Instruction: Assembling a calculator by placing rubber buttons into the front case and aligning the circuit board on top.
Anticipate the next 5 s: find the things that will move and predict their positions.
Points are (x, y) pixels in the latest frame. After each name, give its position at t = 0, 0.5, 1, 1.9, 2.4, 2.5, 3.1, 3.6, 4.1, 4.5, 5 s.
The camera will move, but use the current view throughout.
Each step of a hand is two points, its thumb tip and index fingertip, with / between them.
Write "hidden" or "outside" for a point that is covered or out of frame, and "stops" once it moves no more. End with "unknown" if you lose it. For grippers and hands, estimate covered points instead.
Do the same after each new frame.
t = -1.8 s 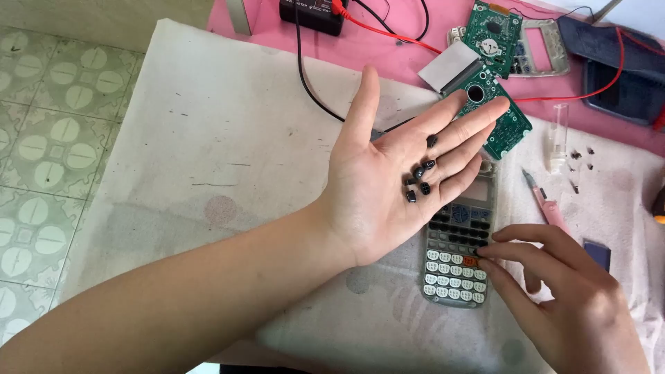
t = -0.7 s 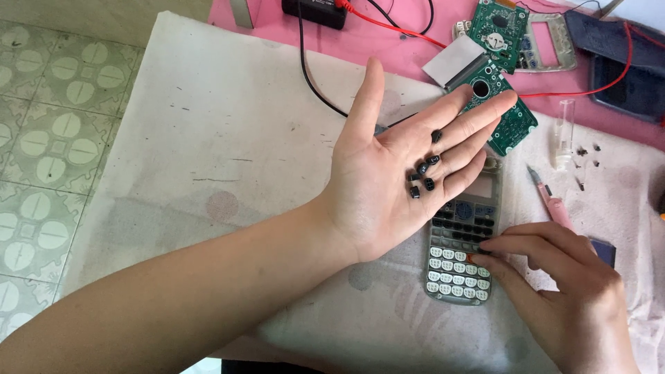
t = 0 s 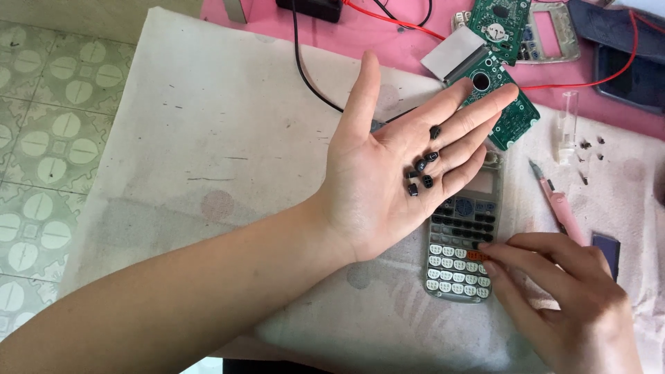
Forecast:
handful of small black buttons: (420, 171) (421, 174) (428, 188) (420, 170) stops
small black button: (427, 181) (429, 184) (436, 200) (468, 237) stops
small black button: (434, 132) (436, 135) (445, 150) (435, 131) stops
left hand: (368, 55)/(474, 82) (365, 60)/(474, 87) (378, 69)/(491, 101) (372, 54)/(488, 86) (368, 55)/(489, 76) (365, 56)/(478, 74) (366, 54)/(485, 72) (364, 55)/(482, 73) (366, 55)/(491, 73) (367, 56)/(481, 74) (365, 56)/(478, 73)
right hand: (491, 264)/(484, 249) (484, 262)/(477, 255) (451, 213)/(460, 207) (474, 247)/(471, 231) (473, 254)/(471, 230) (476, 255)/(473, 239) (475, 251)/(468, 243) (478, 250)/(475, 246) (481, 244)/(483, 241) (479, 250)/(473, 241) (500, 250)/(477, 248)

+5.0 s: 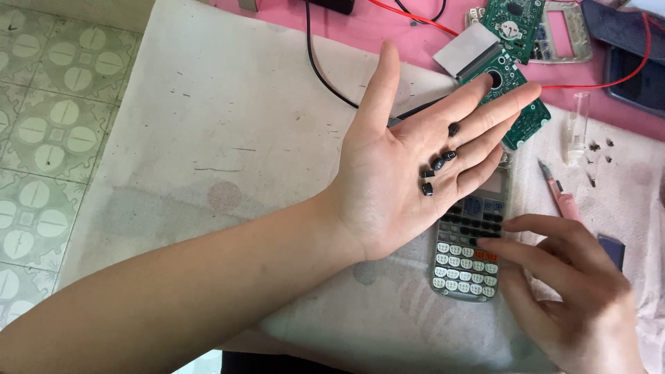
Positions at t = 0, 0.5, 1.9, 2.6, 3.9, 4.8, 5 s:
small black button: (453, 129) (452, 137) (597, 185) (532, 194) hidden hidden hidden
left hand: (387, 49)/(496, 71) (384, 50)/(487, 86) (432, 95)/(482, 123) (526, 203)/(526, 193) (477, 243)/(456, 244) (479, 271)/(440, 261) (476, 276)/(453, 259)
right hand: (508, 251)/(485, 249) (504, 249)/(498, 237) (600, 196)/(609, 183) (550, 198)/(557, 166) (593, 159)/(578, 151) (601, 161)/(574, 153) (594, 160)/(570, 154)

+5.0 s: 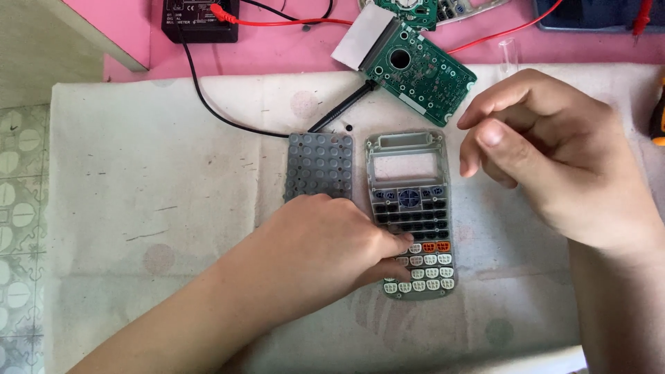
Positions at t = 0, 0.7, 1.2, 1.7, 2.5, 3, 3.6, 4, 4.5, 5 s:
handful of small black buttons: hidden hidden hidden hidden (284, 170) (330, 195) (341, 217) hidden hidden hidden
small black button: hidden hidden hidden hidden (304, 145) (350, 163) (375, 180) (431, 155) (427, 164) (412, 190)
left hand: (410, 276)/(395, 260) (410, 289)/(387, 258) (408, 290)/(385, 258) (409, 288)/(382, 258) (230, 65)/(346, 81) (254, 84)/(374, 100) (283, 92)/(399, 132) (360, 138)/(411, 162) (405, 171)/(394, 197) (395, 183)/(410, 199)
right hand: (484, 130)/(468, 126) (460, 168)/(435, 169) (462, 165)/(445, 176) (471, 164)/(450, 175) (446, 170)/(430, 162) (389, 185)/(385, 169) (382, 179)/(375, 180) (435, 161)/(431, 154) (440, 167)/(434, 161) (422, 185)/(424, 167)

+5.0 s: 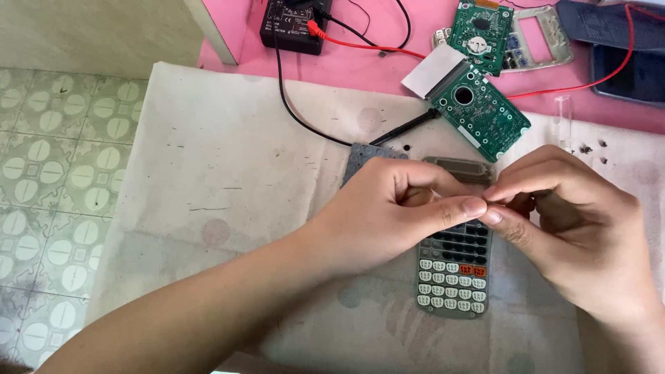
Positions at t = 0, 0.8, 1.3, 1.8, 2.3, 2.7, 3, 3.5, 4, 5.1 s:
small black button: (470, 217) (440, 245) (447, 243) (435, 247) (436, 255) (436, 255) (436, 255) (436, 255) hidden hidden
small black button: hidden hidden hidden hidden hidden hidden hidden hidden (380, 175) (504, 197)
left hand: (478, 206)/(482, 223) (441, 155)/(438, 192) (439, 171)/(441, 202) (397, 104)/(426, 175) (393, 102)/(422, 175) (386, 99)/(417, 176) (380, 94)/(418, 168) (361, 93)/(412, 152) (324, 91)/(434, 112) (374, 108)/(403, 142)
right hand: (486, 214)/(492, 198) (454, 254)/(445, 249) (457, 253)/(444, 237) (446, 262)/(434, 253) (504, 209)/(479, 205) (505, 203)/(487, 208) (506, 202)/(490, 209) (508, 202)/(490, 207) (504, 198)/(496, 187) (507, 209)/(512, 187)

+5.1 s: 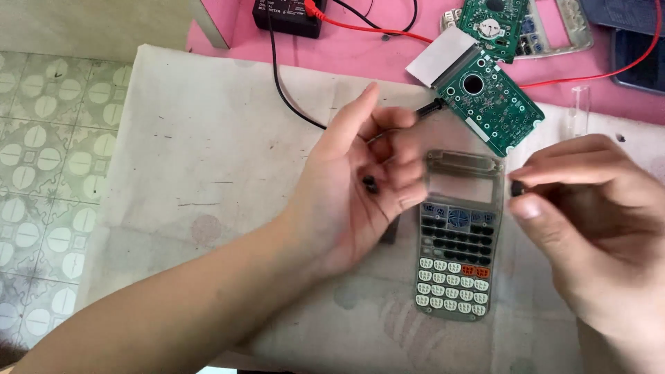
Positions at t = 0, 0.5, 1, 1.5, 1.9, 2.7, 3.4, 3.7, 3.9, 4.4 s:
small black button: (516, 188) (499, 197) (491, 197) (484, 193) (438, 229) (430, 240) (424, 242) (424, 250) stops
left hand: (377, 87)/(409, 126) (483, 191)/(498, 200) (481, 196)/(492, 195) (476, 199)/(477, 196) (430, 164)/(423, 160) (436, 176)/(432, 168) (428, 179)/(416, 159) (427, 180)/(418, 162) (424, 172)/(424, 157) (430, 169)/(428, 158)
right hand: (519, 200)/(526, 176) (499, 206)/(514, 187) (495, 213)/(507, 192) (485, 202)/(496, 186) (452, 232)/(447, 219) (438, 247)/(436, 241) (433, 248)/(427, 244) (437, 255)/(431, 251) (443, 253)/(432, 256) (454, 255)/(438, 257)

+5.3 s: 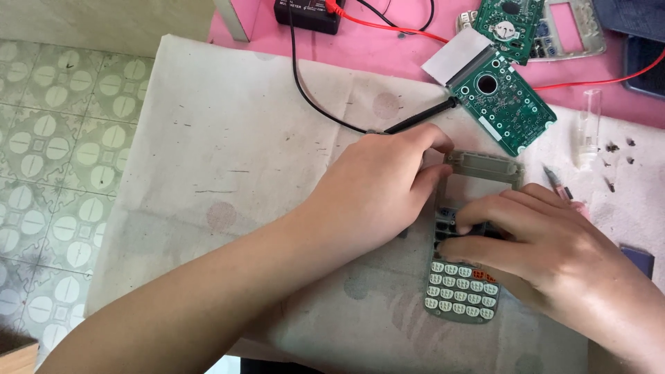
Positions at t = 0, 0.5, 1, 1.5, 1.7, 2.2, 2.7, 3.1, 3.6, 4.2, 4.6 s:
calculator front case: (471, 236) (471, 237) (470, 236) (469, 233) (469, 234) (470, 240) (474, 250) (473, 256) (473, 256) (462, 257) (457, 261)
left hand: (441, 169)/(446, 161) (442, 165)/(444, 162) (438, 165)/(444, 162) (436, 163)/(439, 160) (438, 164)/(440, 161) (441, 165)/(442, 165) (446, 171)/(446, 169) (450, 174)/(451, 175) (468, 167)/(453, 177) (461, 179)/(443, 177) (463, 178)/(444, 168)
right hand: (469, 249)/(453, 256) (467, 249)/(448, 254) (468, 246)/(449, 254) (451, 251)/(449, 241) (451, 252)/(453, 235) (479, 230)/(467, 223) (491, 221)/(477, 204) (532, 187)/(505, 189) (508, 201)/(503, 189) (465, 337)/(473, 316) (466, 332)/(463, 321)

